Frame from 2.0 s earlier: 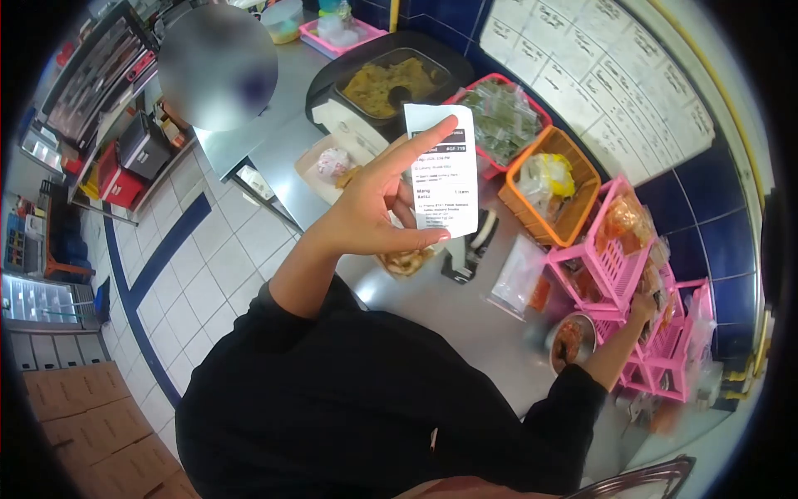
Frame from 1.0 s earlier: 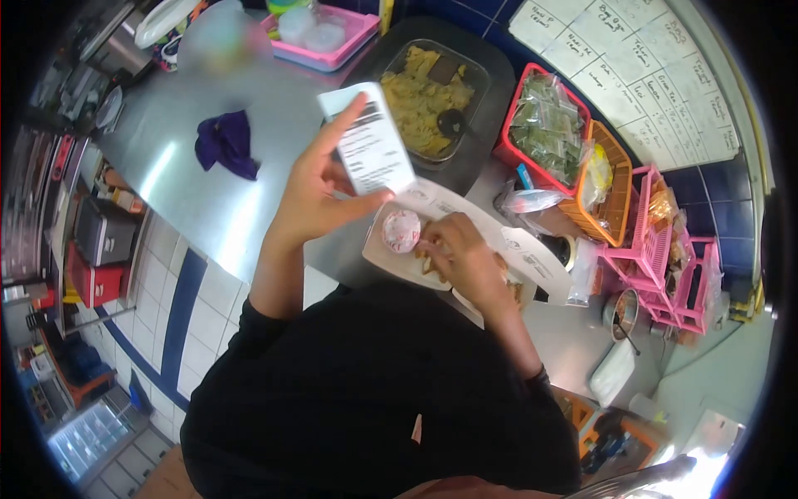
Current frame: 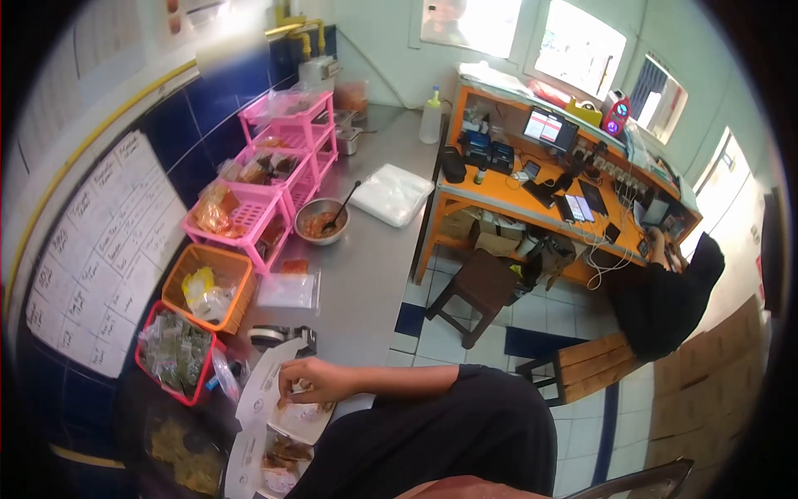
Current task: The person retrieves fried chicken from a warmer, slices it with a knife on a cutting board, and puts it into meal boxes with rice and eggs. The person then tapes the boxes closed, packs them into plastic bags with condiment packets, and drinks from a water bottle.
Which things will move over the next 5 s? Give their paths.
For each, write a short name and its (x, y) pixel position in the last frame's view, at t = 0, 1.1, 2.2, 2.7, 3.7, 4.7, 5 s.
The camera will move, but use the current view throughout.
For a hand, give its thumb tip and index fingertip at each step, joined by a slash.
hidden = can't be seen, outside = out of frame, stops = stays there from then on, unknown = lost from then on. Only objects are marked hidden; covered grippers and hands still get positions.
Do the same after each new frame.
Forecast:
white paper order receipt: hidden hidden (139, 461) outside outside (224, 490) (226, 489)
black serving spoon: (194, 443) (194, 443) (194, 443) (194, 443) (194, 443) (211, 473) (212, 476)
dark translucent food warmer lid: (172, 447) hidden (90, 399) (116, 448) stops
left hand: (244, 422)/(244, 413) (296, 351)/(288, 335) (129, 460)/(124, 449) outside outside (220, 497)/(220, 485) (223, 496)/(221, 485)
right hand: (293, 400)/(289, 395) (389, 434)/(381, 431) (459, 457)/(455, 465) (429, 455)/(441, 458) (204, 436)/(198, 430) (218, 462)/(204, 464) (215, 467)/(206, 467)

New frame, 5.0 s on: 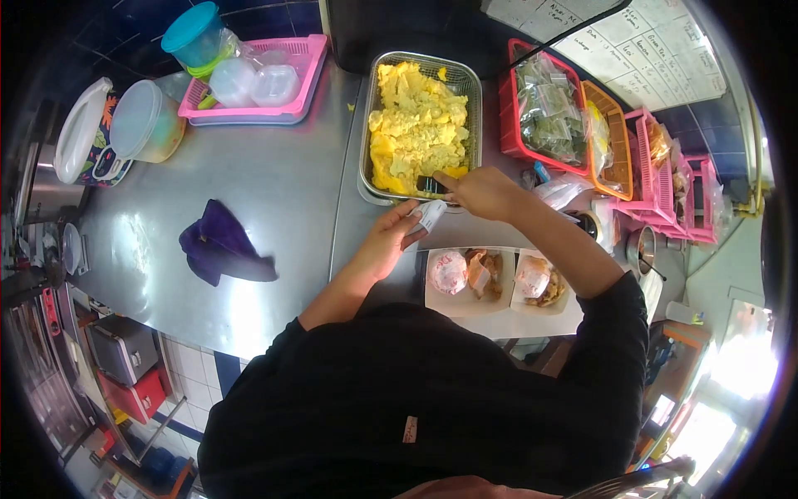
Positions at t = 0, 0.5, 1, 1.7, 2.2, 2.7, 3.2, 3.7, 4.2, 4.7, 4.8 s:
black serving spoon: (430, 185) (442, 151) (427, 149) (437, 164) (542, 184) (563, 286) (545, 305) (531, 298) (520, 195) (426, 148) (425, 167)
scoop of yellow scrambled egg: hidden hidden hidden (433, 169) (545, 178) (558, 286) (543, 300) (516, 296) stops
right hand: (459, 196)/(441, 173) (458, 161)/(456, 162) (458, 167)/(446, 141) (451, 178)/(446, 167) (570, 206)/(554, 196) (564, 310)/(577, 297) (543, 324)/(556, 315) (528, 322)/(544, 310) (543, 247)/(552, 217) (452, 171)/(438, 144) (450, 184)/(435, 159)

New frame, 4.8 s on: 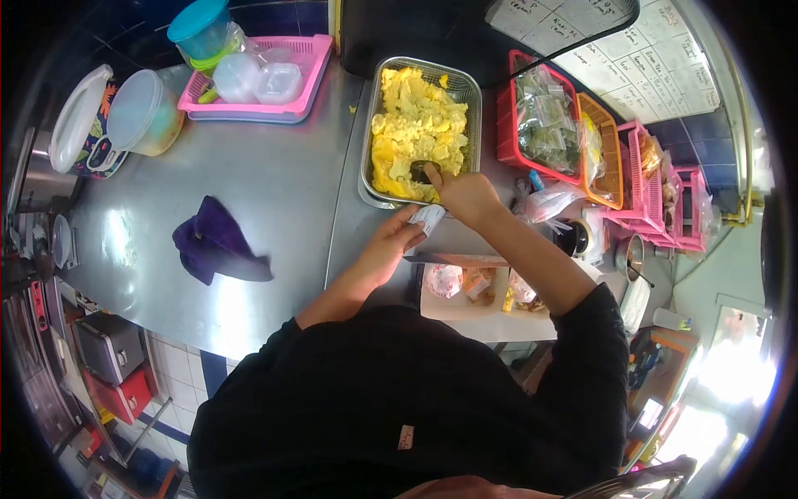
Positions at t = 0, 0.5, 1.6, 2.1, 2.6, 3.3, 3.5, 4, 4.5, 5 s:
white paper order receipt: (429, 218) (428, 221) (375, 246) (392, 257) (365, 271) (558, 332) (583, 340) (600, 330) (585, 354) (575, 316)
black serving spoon: (423, 172) (425, 177) (484, 289) (474, 289) (498, 199) (433, 156) stops
white pen: hidden hidden hidden hidden hidden hidden hidden hidden (623, 292) (609, 280)
scoop of yellow scrambled egg: hidden hidden (483, 289) (460, 302) stops
left hand: (419, 224)/(423, 206) (416, 226)/(421, 209) (370, 250)/(372, 227) (390, 261)/(382, 239) (365, 276)/(348, 249) (553, 344)/(556, 343) (577, 353)/(581, 350) (598, 334)/(600, 330) (583, 361)/(585, 357) (571, 324)/(580, 309)
right hand: (449, 189)/(436, 164) (444, 188)/(435, 173) (501, 316)/(505, 294) (479, 329)/(497, 313) (521, 292)/(542, 257) (571, 311)/(576, 294) (566, 316)/(566, 299) (583, 332)/(582, 319) (558, 385)/(553, 386) (597, 278)/(598, 269)

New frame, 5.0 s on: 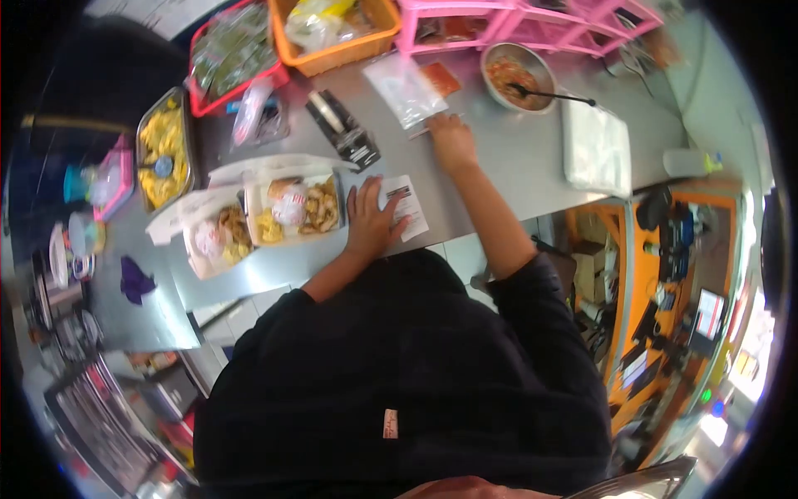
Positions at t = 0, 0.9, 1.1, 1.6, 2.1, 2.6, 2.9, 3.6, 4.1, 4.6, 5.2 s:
white paper order receipt: (404, 207) (412, 178) (415, 171) (414, 172) (410, 173) (379, 229) (314, 265) (220, 242) (313, 210) (286, 225) (293, 202)
orange Mang Katsu meal box: (294, 206) (294, 206) (294, 206) (294, 206) (294, 206) (283, 209) (278, 215) (345, 225) (367, 214) (330, 221) (329, 229)
white pen: (430, 127) (448, 213) (449, 219) (444, 227) (457, 202) (451, 121) stops
small clear sauce packet: (283, 187) (283, 187) (283, 187) (283, 187) (283, 187) (279, 189) (273, 192) (330, 206) hidden hidden hidden
scoop of yellow scrambled egg: (269, 227) (269, 227) (269, 227) (269, 227) (269, 227) (254, 222) (242, 221) (299, 250) (300, 242) (301, 236) hidden
right hand: (437, 136)/(430, 124) (431, 201)/(440, 203) (429, 205)/(438, 207) (428, 206)/(436, 210) (442, 179)/(446, 179) (353, 203)/(366, 202) (316, 222)/(331, 228) (396, 183)/(402, 148) (400, 212)/(419, 183) (373, 181)/(376, 181) (347, 233)/(343, 190)

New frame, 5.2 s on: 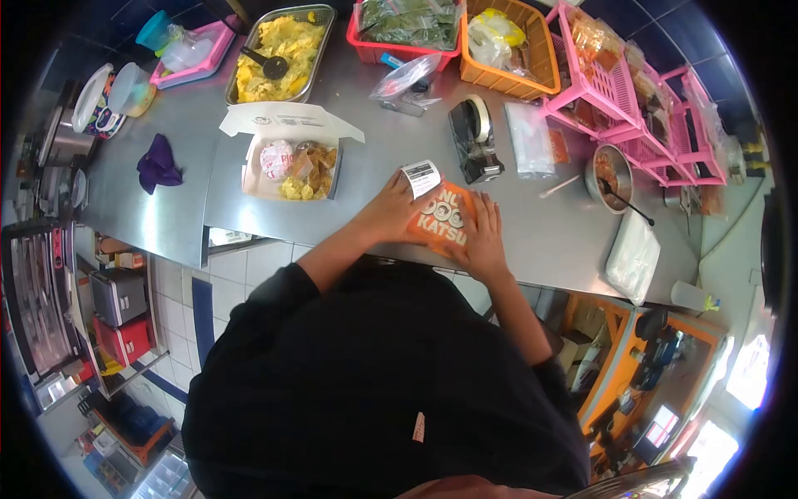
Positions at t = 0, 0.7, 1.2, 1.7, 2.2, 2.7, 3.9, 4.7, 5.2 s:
white paper order receipt: (423, 178) (424, 197) (421, 211) (392, 194) (394, 194) (407, 183) stops
orange Mang Katsu meal box: (444, 221) (438, 220) (439, 217) (403, 184) (402, 182) (401, 180) (397, 181) stops
left hand: (431, 229)/(440, 181) (411, 240)/(447, 217) (425, 251)/(446, 223) (409, 217)/(412, 194) (405, 217)/(413, 197) (409, 204)/(417, 180) (420, 203)/(402, 160) (419, 206)/(402, 162) (415, 208)/(394, 161)
right hand: (453, 233)/(473, 194) (446, 257)/(452, 205) (493, 156)/(488, 162) (478, 193)/(478, 197) (419, 212)/(429, 212) (500, 163)/(509, 161) (445, 169)/(463, 156) (491, 187)/(494, 187) (422, 196)/(406, 157)

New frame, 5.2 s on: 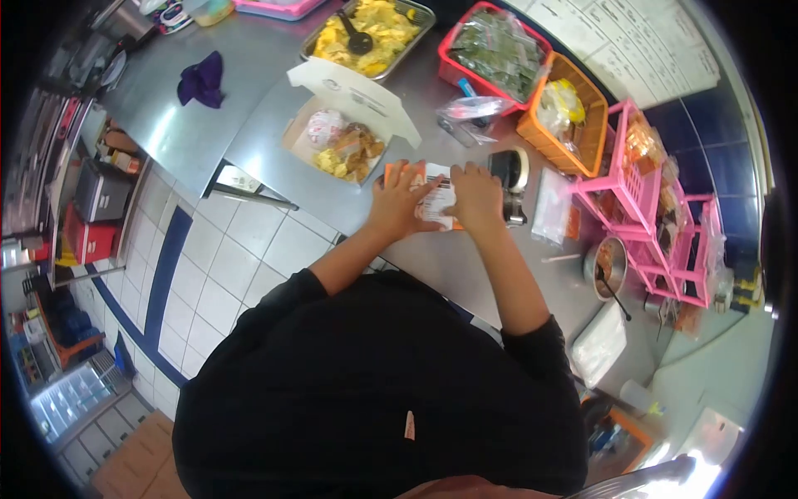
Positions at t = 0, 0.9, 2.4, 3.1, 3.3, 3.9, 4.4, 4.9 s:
white paper order receipt: (436, 196) hidden (546, 294) stops
orange Mang Katsu meal box: (426, 196) (530, 271) (539, 285) stops
orange Mang Katsu meal box: (337, 142) (399, 193) (418, 217) (423, 217) (420, 219) (425, 214) (443, 201) (444, 198)
small clear sauce packet: (349, 141) (407, 192) hidden hidden hidden hidden hidden hidden
scoop of yellow scrambled egg: (330, 162) (385, 213) hidden hidden hidden hidden hidden hidden
left hand: (438, 227)/(438, 178) (356, 167)/(356, 165) (392, 194)/(389, 174) (396, 232)/(431, 214) (395, 234)/(428, 222) (404, 239)/(426, 237) (428, 232)/(444, 223) (430, 226)/(444, 215)
right hand: (449, 219)/(450, 179) (507, 296)/(551, 244) (454, 230)/(462, 221) (426, 252)/(445, 208) (424, 254)/(437, 215) (522, 206)/(513, 208) (515, 232)/(518, 237) (435, 226)/(429, 233)

